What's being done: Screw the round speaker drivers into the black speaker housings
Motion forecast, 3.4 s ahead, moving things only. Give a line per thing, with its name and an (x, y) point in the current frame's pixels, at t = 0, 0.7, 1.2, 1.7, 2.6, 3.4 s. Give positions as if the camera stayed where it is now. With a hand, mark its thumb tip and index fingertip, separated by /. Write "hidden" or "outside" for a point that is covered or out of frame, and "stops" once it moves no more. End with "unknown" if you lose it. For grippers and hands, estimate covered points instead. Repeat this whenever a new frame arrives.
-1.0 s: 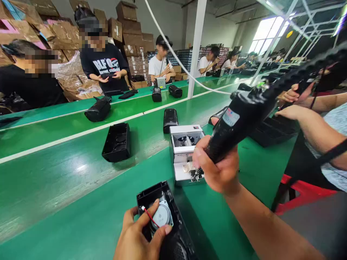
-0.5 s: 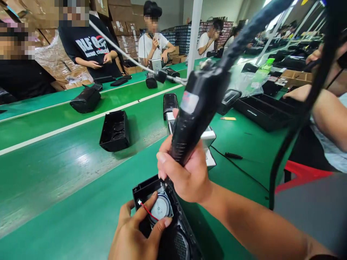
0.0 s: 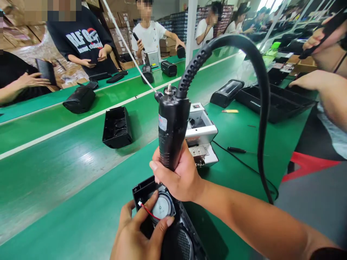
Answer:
black electric screwdriver: (172, 134) (153, 152) hidden (248, 94) (249, 207) (246, 205)
black speaker housing: (171, 225) hidden hidden (169, 215) (175, 229) (177, 229)
right hand: (150, 166)/(160, 151) (141, 185)/(149, 163) (236, 149)/(251, 123) (198, 131)/(216, 89) (183, 216)/(205, 170) (172, 224)/(176, 200)

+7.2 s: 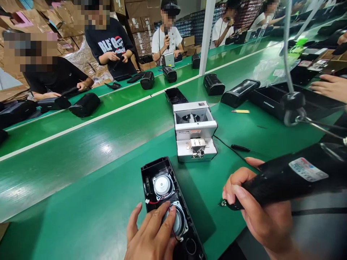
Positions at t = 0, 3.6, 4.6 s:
black electric screwdriver: (290, 177) (207, 132) (315, 92)
black speaker housing: (170, 208) (169, 183) (169, 187)
round silver speaker driver: (162, 185) (161, 165) hidden
round silver speaker driver: (175, 220) (173, 190) (170, 195)
left hand: (161, 228)/(175, 212) (167, 202)/(170, 187) (169, 175)/(169, 182)
right hand: (235, 183)/(246, 162) (171, 159)/(180, 160) (232, 123)/(256, 100)

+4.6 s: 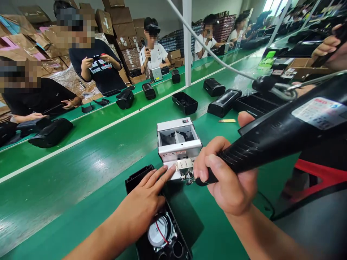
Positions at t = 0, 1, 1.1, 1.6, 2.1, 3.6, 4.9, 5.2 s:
black electric screwdriver: (282, 130) (220, 143) (203, 147) (187, 156) (183, 155) (95, 239) (233, 132) (240, 206)
black speaker housing: (158, 220) (158, 219) (159, 219) (158, 220) (159, 221) (146, 182) hidden (157, 209)
round silver speaker driver: hidden (149, 195) (150, 194) (149, 195) (149, 194) hidden hidden (146, 186)
round silver speaker driver: (160, 230) (161, 229) (162, 228) (162, 226) (162, 227) hidden hidden (160, 213)
left hand: (158, 204)/(158, 213) (155, 239)/(153, 214) (161, 237)/(160, 215) (160, 235)/(161, 217) (160, 236)/(161, 217) (160, 235)/(166, 217) unknown
right hand: (210, 155)/(228, 134) (171, 179)/(181, 151) (158, 184)/(162, 163) (153, 191)/(158, 194) (150, 192)/(156, 196) (130, 251)/(104, 215) (179, 162)/(190, 139) (183, 206)/(209, 154)

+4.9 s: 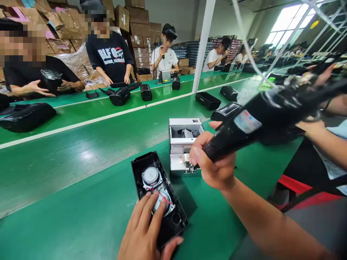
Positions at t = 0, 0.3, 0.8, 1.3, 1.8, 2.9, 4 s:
black electric screwdriver: (247, 126) (254, 171) (230, 190) (229, 241) (230, 198) (231, 130) (207, 156)
black speaker housing: hidden (159, 197) (160, 196) (159, 198) (160, 197) (141, 220) (156, 226)
round silver speaker driver: hidden (150, 176) (150, 177) (151, 177) (151, 176) hidden (154, 251)
round silver speaker driver: hidden (161, 201) (162, 203) (162, 202) (161, 202) (150, 208) (157, 209)
right hand: (195, 150)/(209, 130) (204, 177)/(229, 139) (182, 199)/(200, 166) (182, 234)/(197, 215) (170, 216)/(177, 208) (188, 151)/(202, 131) (165, 182)/(167, 179)

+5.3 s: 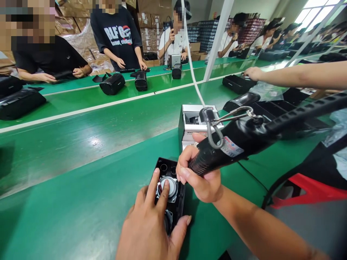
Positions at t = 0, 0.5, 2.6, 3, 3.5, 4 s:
black electric screwdriver: (225, 148) (209, 151) (279, 106) (293, 123) (260, 175) (256, 175)
black speaker housing: (168, 204) (168, 204) (167, 196) (173, 200) (173, 202) (174, 204)
round silver speaker driver: (166, 222) (166, 223) (168, 213) (171, 214) (171, 215) (171, 217)
round silver speaker driver: (168, 188) (167, 189) (166, 181) (168, 180) stops
left hand: (177, 210)/(168, 183) (177, 209)/(169, 183) (173, 207)/(161, 177) (170, 227)/(162, 178) (173, 228)/(163, 178) (173, 229)/(163, 178)
right hand: (181, 170)/(182, 168) (175, 171)/(181, 171) (214, 128)/(236, 104) (216, 153)/(236, 117) (198, 178)/(224, 150) (195, 178)/(218, 151)

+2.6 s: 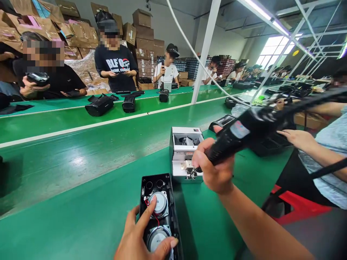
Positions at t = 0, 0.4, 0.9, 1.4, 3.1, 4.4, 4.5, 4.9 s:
black electric screwdriver: (239, 135) (242, 150) (230, 190) (228, 191) (276, 141) (203, 165) (202, 169) (196, 175)
black speaker housing: (158, 220) (164, 225) (165, 227) (165, 229) (159, 221) (164, 227) stops
left hand: (164, 233)/(152, 199) (161, 259)/(153, 200) (165, 259)/(155, 199) outside/(154, 200) (160, 236)/(150, 198) (161, 250)/(151, 197) stops
right hand: (197, 150)/(211, 132) (197, 172)/(210, 143) (185, 197)/(204, 170) (183, 197)/(200, 170) (209, 152)/(232, 130) (170, 195)/(180, 170) (169, 196)/(179, 172) (168, 200)/(174, 179)

